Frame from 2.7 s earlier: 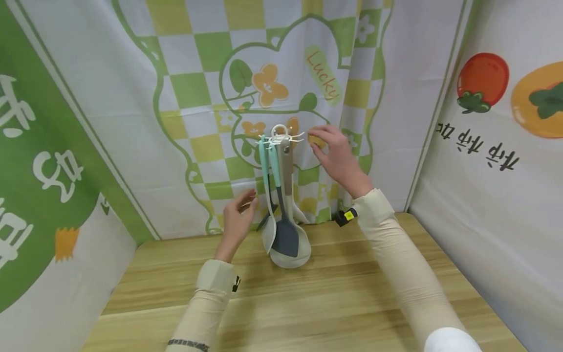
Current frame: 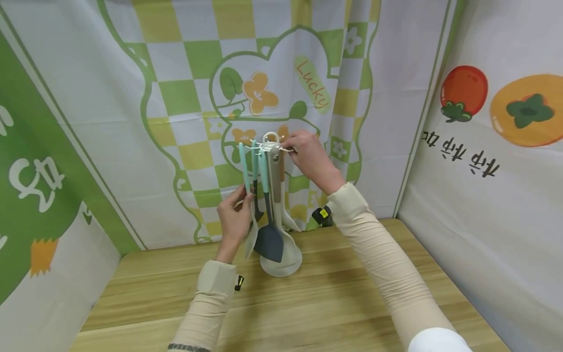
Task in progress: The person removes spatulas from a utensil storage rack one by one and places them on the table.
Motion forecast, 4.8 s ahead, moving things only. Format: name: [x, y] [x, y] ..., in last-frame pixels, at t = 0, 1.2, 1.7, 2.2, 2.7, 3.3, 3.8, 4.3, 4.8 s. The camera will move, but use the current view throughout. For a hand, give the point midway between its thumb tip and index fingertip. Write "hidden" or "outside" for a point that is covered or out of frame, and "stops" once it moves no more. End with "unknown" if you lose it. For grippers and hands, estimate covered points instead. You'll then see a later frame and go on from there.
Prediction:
light gray spatula with mint handle: [251, 204] [245, 210] [241, 217] [239, 227] [238, 234] [239, 244] [239, 251] [239, 259] [239, 265]
left hand: [243, 187] [237, 194] [233, 201] [231, 209] [229, 214] [231, 221] [230, 227] [231, 234] [232, 240]

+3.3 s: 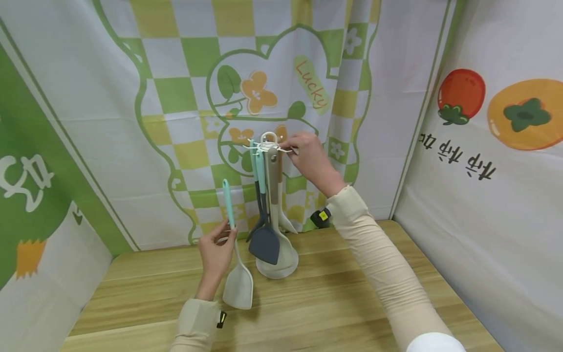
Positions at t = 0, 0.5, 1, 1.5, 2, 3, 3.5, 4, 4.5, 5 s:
light gray spatula with mint handle: [235, 245] [235, 253] [235, 261] [235, 267] [235, 271] [233, 275] [234, 277] [234, 280] stops
left hand: [227, 222] [227, 228] [228, 235] [228, 241] [229, 245] [228, 248] [228, 252] [228, 255] stops

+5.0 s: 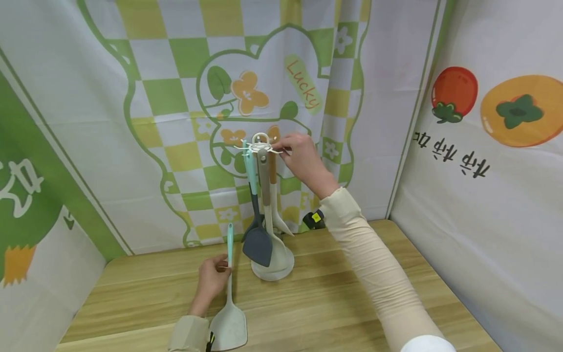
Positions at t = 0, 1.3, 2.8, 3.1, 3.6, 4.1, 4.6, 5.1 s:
left hand: [223, 260] [224, 265] [222, 273] [222, 273] [224, 274] [223, 273] [221, 268] [227, 255]

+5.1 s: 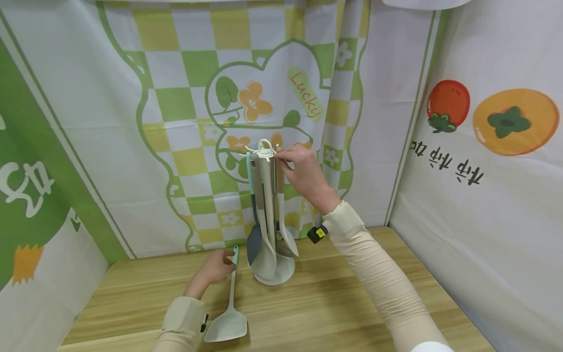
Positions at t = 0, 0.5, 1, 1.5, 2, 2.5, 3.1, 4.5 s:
dark spatula with mint handle: [255, 213] [255, 213] [255, 213] [255, 213] [254, 212] [253, 212] [250, 212] [242, 214]
left hand: [229, 258] [229, 222] [236, 205] [242, 193] [244, 188] [245, 186] [244, 187] [236, 186]

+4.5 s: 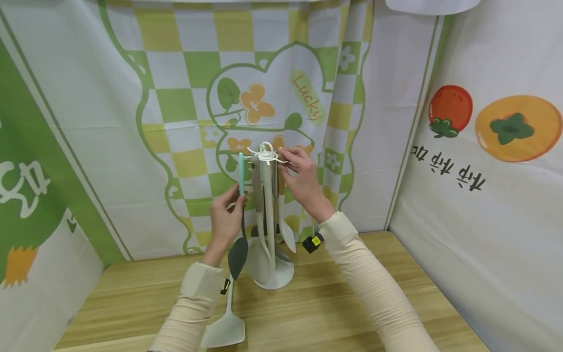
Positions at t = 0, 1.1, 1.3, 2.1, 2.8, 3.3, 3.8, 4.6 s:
dark spatula with mint handle: [243, 217] [242, 219] [241, 217] [237, 221] [228, 226] [224, 233] [212, 242] [201, 257]
left hand: [237, 188] [235, 188] [234, 188] [230, 191] [220, 196] [216, 201] [205, 209] [195, 222]

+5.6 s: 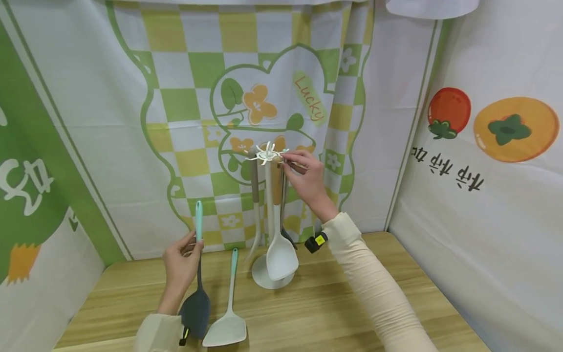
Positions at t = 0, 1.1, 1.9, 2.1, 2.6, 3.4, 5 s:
dark spatula with mint handle: [199, 271] [194, 278] [191, 279] [191, 280] [191, 284] [192, 291] [193, 299]
left hand: [194, 233] [190, 240] [188, 242] [188, 243] [189, 246] [193, 256] [194, 270]

